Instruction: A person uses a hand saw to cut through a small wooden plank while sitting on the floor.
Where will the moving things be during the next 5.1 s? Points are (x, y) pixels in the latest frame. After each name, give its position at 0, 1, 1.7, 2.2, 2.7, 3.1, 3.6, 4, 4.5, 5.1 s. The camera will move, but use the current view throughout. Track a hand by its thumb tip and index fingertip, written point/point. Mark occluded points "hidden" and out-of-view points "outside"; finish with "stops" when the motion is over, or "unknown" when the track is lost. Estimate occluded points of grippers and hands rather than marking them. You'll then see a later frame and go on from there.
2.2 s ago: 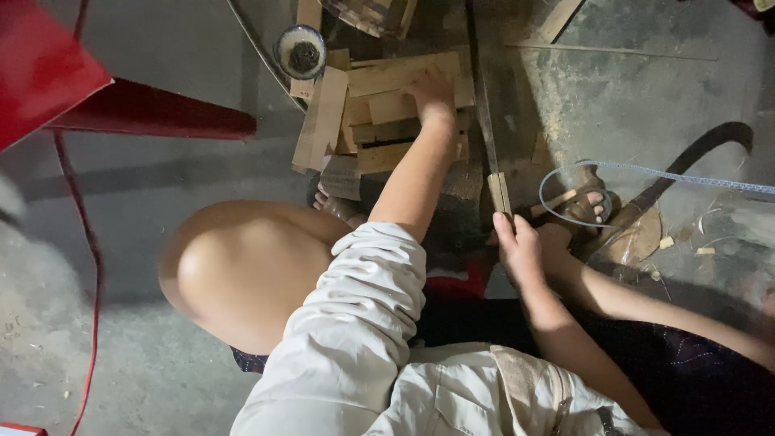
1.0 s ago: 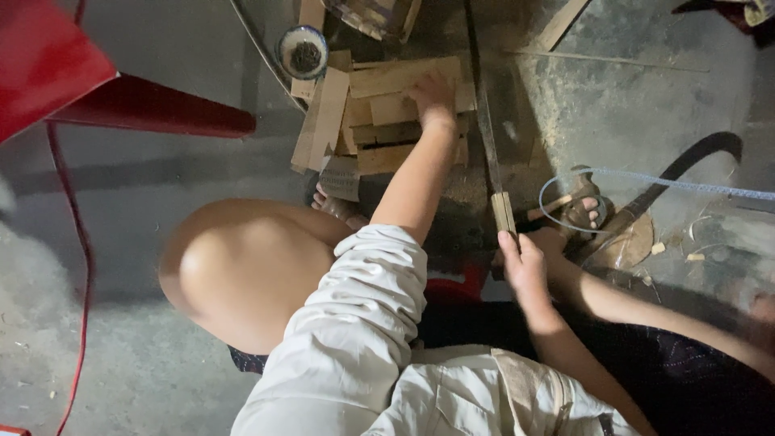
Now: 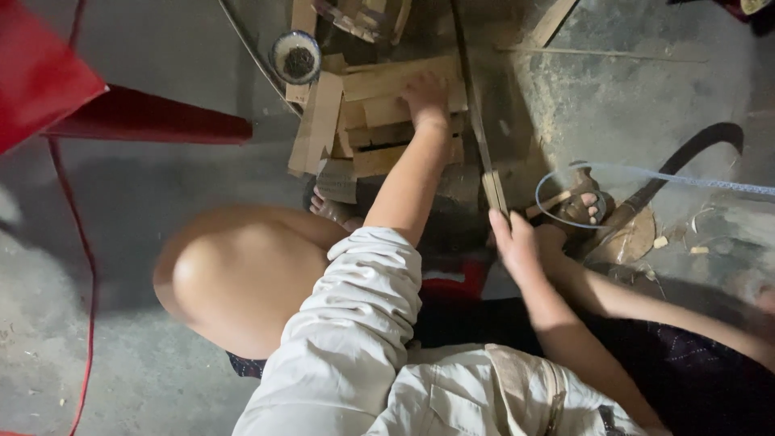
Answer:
hand saw with wooden handle: (482, 140) (495, 160) (490, 154) (491, 150) (490, 154) (483, 148) (474, 119) (484, 174) (483, 168) (494, 194)
small wooden plank: (414, 105) (420, 93) (420, 89) (419, 87) (418, 88) (414, 100) stops
left hand: (431, 107)/(427, 80) (432, 91)/(433, 86) (428, 87)/(433, 79) (443, 87)/(444, 92) (428, 89)/(432, 92) (441, 81)/(433, 76) (443, 79)/(431, 67) (447, 78)/(430, 62) (441, 72)/(430, 71) (441, 73)/(428, 67)
right hand: (493, 214)/(500, 234) (510, 237)/(508, 265) (503, 230)/(507, 252) (505, 225)/(506, 255) (508, 234)/(508, 261) (497, 223)/(503, 248) (484, 186)/(487, 209) (505, 248)/(503, 270) (499, 233)/(502, 244) (522, 269)/(517, 301)

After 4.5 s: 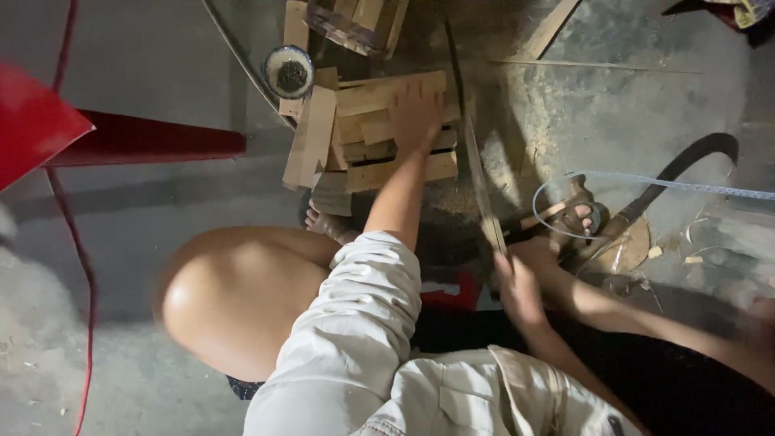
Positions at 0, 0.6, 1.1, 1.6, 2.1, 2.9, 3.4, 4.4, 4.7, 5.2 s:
hand saw with wooden handle: (480, 185) (490, 215) (474, 156) (493, 195) (482, 166) (472, 134) (491, 210) (479, 138) (469, 123) (483, 196)
left hand: (437, 92)/(426, 89) (436, 91)/(424, 85) (440, 91)/(426, 95) (432, 89)/(421, 86) (440, 99)/(418, 84) (440, 102)/(426, 101) (443, 103)/(431, 101) (448, 106)/(438, 112) (434, 94)/(426, 103) (444, 96)/(417, 82)
right hand: (495, 253)/(499, 260) (518, 290)/(513, 321) (490, 222)/(491, 242) (524, 261)/(524, 299) (505, 232)/(504, 268) (483, 199)/(483, 227) (514, 284)/(512, 311) (492, 206)/(485, 235) (482, 187)/(484, 214) (504, 270)/(505, 292)

